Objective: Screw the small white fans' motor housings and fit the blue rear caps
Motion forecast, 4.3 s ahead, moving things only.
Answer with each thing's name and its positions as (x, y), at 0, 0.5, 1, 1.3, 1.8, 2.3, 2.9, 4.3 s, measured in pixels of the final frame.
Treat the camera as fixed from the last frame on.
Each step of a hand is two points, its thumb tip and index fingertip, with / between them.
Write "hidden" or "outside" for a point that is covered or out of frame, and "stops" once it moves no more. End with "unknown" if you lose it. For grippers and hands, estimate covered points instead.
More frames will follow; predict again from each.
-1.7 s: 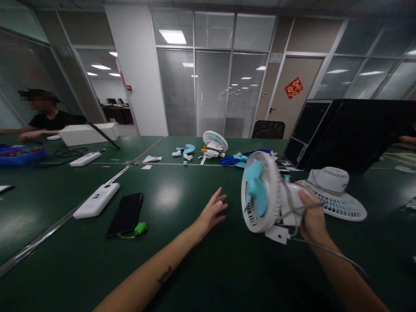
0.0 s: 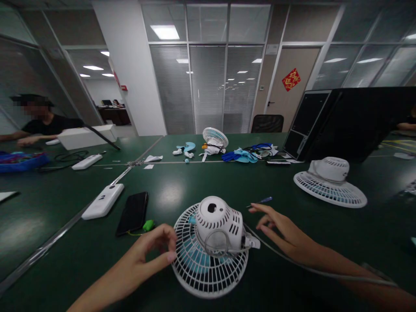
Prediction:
small white fan with blue blades and power cord: (213, 240) (215, 241) (222, 251) (220, 263) (221, 254) (220, 254) (223, 260) (221, 262)
screwdriver with purple-blue handle: (262, 201) (262, 201) (262, 201) (262, 201) (262, 201) (262, 201) (262, 201) (287, 191)
left hand: (175, 252)/(177, 249) (217, 241)/(216, 195) (242, 248)/(230, 209) (217, 262)/(223, 212) (172, 212)/(175, 194) (236, 259)/(229, 194) (235, 261)/(229, 209) (240, 234)/(246, 236)

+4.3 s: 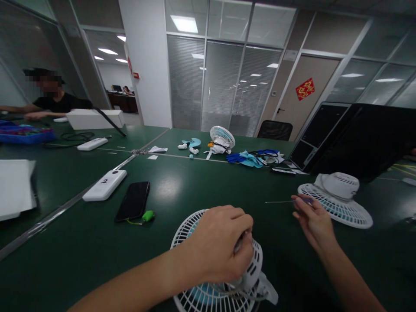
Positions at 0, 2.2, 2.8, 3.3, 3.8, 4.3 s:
small white fan with blue blades and power cord: (221, 264) hidden (237, 251) (235, 253) (227, 256) (220, 252)
small white fan with blue blades: (337, 198) (317, 195) stops
screwdriver with purple-blue handle: (294, 201) (358, 233) (351, 229) (343, 224) (272, 206) (260, 206)
right hand: (294, 199)/(297, 196) (308, 221)/(313, 216) (380, 219)/(368, 219) (347, 201)/(327, 211) (277, 194)/(265, 196) (264, 196)/(258, 206)

